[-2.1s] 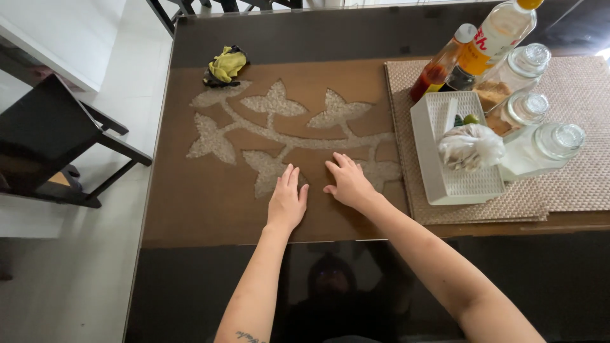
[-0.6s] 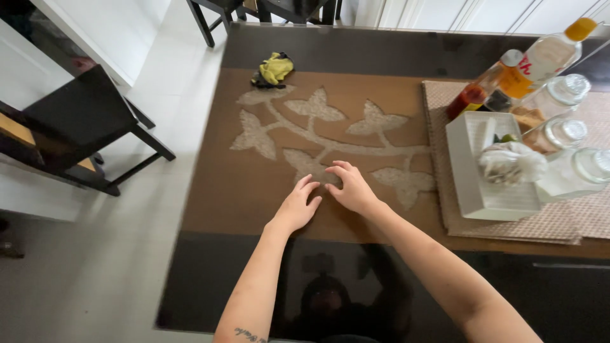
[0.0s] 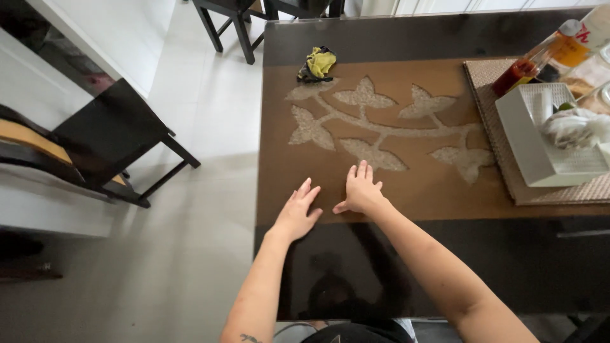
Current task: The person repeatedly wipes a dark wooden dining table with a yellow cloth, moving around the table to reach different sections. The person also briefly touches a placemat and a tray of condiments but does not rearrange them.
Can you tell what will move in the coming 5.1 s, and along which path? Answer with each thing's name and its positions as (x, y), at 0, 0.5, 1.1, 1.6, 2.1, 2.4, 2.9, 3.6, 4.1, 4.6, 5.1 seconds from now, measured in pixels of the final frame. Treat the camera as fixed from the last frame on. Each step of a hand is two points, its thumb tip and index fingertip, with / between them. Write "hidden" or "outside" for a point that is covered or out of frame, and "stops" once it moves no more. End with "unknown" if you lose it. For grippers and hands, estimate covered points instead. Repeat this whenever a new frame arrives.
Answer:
dark wooden glass-topped dining table: (467, 131) (467, 131) (467, 131) (467, 131) (467, 131) (467, 131) (467, 131) (467, 131) (467, 131) (446, 131) (440, 126)
left hand: (319, 211)/(318, 188) (340, 226)/(327, 195) (348, 222)/(334, 193) (357, 231)/(346, 200) (373, 245)/(367, 212) (376, 257)/(369, 224) (372, 262)/(373, 248) (398, 266)/(408, 259) (395, 261)/(419, 244) (408, 254)/(420, 248) (412, 258)/(427, 252)
right hand: (336, 215)/(356, 165) (348, 218)/(363, 168) (367, 229)/(366, 177) (361, 233)/(378, 177) (378, 235)/(403, 199) (380, 245)/(405, 216) (379, 286)/(400, 251) (396, 279)/(405, 270) (466, 293)/(496, 320) (472, 308)/(452, 328) (469, 306)/(448, 327)

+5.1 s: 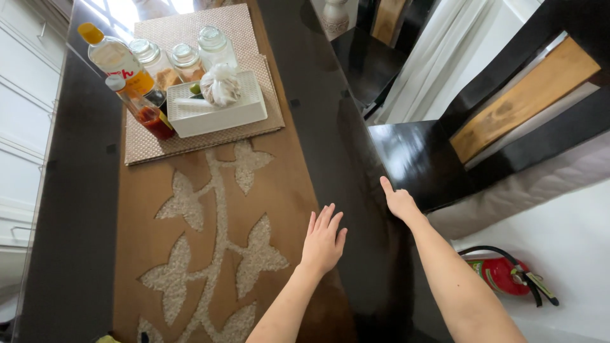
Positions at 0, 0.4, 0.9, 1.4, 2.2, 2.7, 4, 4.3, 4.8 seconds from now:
yellow and black cloth: (107, 340) (107, 340) (107, 340) (107, 340) (107, 340) outside (192, 294) stops
dark wooden glass-topped dining table: (213, 164) (213, 160) (214, 156) (224, 156) (236, 165) stops
left hand: (344, 231)/(340, 214) (343, 232)/(338, 210) (345, 228)/(338, 206) (349, 237)/(341, 216) (263, 292)/(251, 271) (151, 330)/(140, 308) (173, 271)/(171, 257) (114, 285)/(111, 270) (112, 299)/(93, 274)
right hand: (384, 178)/(398, 194) (383, 176)/(399, 191) (385, 174)/(398, 193) (396, 169)/(409, 174) (326, 219)/(324, 207) (236, 253)/(230, 246) (233, 232)/(227, 228) (192, 242)/(185, 238) (135, 268)/(131, 256)

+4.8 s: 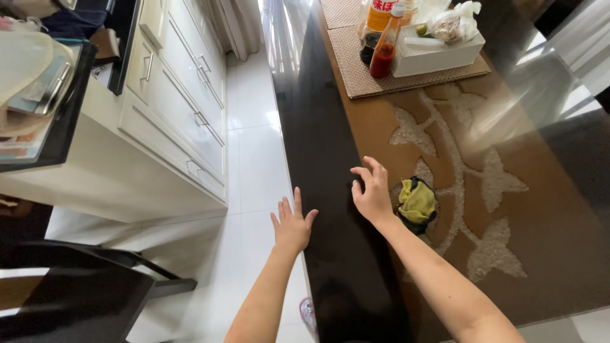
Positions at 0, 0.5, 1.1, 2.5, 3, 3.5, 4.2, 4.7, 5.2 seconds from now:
dark wooden glass-topped dining table: (433, 109) (433, 109) (423, 118) (420, 116) (419, 120) (427, 119) (440, 120) (432, 114) (429, 115)
left hand: (315, 212)/(295, 190) (308, 207)/(289, 184) (298, 196)/(285, 192) (291, 193)/(284, 209) (293, 195)/(282, 211) (294, 194)/(281, 210) (304, 192)/(288, 205) stops
right hand: (355, 182)/(353, 172) (319, 182)/(334, 163) (309, 193)/(328, 169) (310, 202)/(324, 168) (315, 211)/(325, 169) (317, 210)/(318, 162) (323, 205)/(325, 169) (313, 203)/(322, 158) (313, 203)/(322, 159)

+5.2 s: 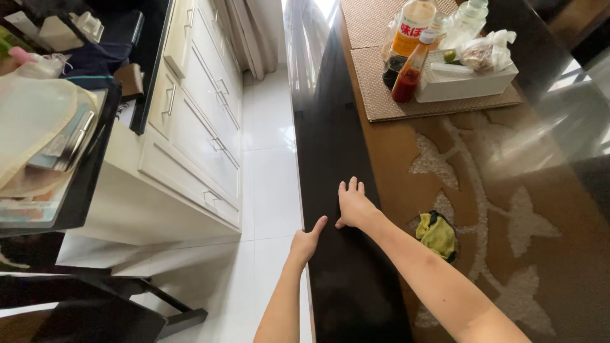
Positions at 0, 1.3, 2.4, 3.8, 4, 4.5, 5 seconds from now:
dark wooden glass-topped dining table: (456, 133) (462, 138) (460, 137) (438, 139) stops
left hand: (325, 218)/(313, 231) (329, 218)/(310, 234) (325, 214)/(307, 227) (324, 228)/(340, 207) (329, 228)/(341, 213) (352, 234)/(356, 231) (468, 298)/(480, 290)
right hand: (338, 228)/(345, 182) (343, 228)/(347, 180) (344, 223)/(348, 183) (347, 224)/(353, 202) (352, 229)/(358, 218) (374, 251)/(379, 242) (522, 309)/(529, 301)

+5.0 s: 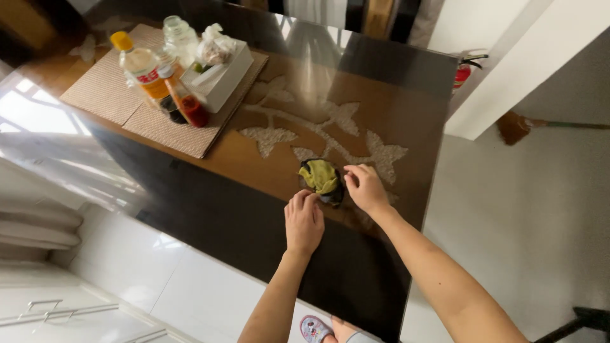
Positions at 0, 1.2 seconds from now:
left hand: (315, 206)/(315, 195) (408, 150)/(399, 125)
right hand: (347, 176)/(346, 168) (436, 126)/(436, 151)

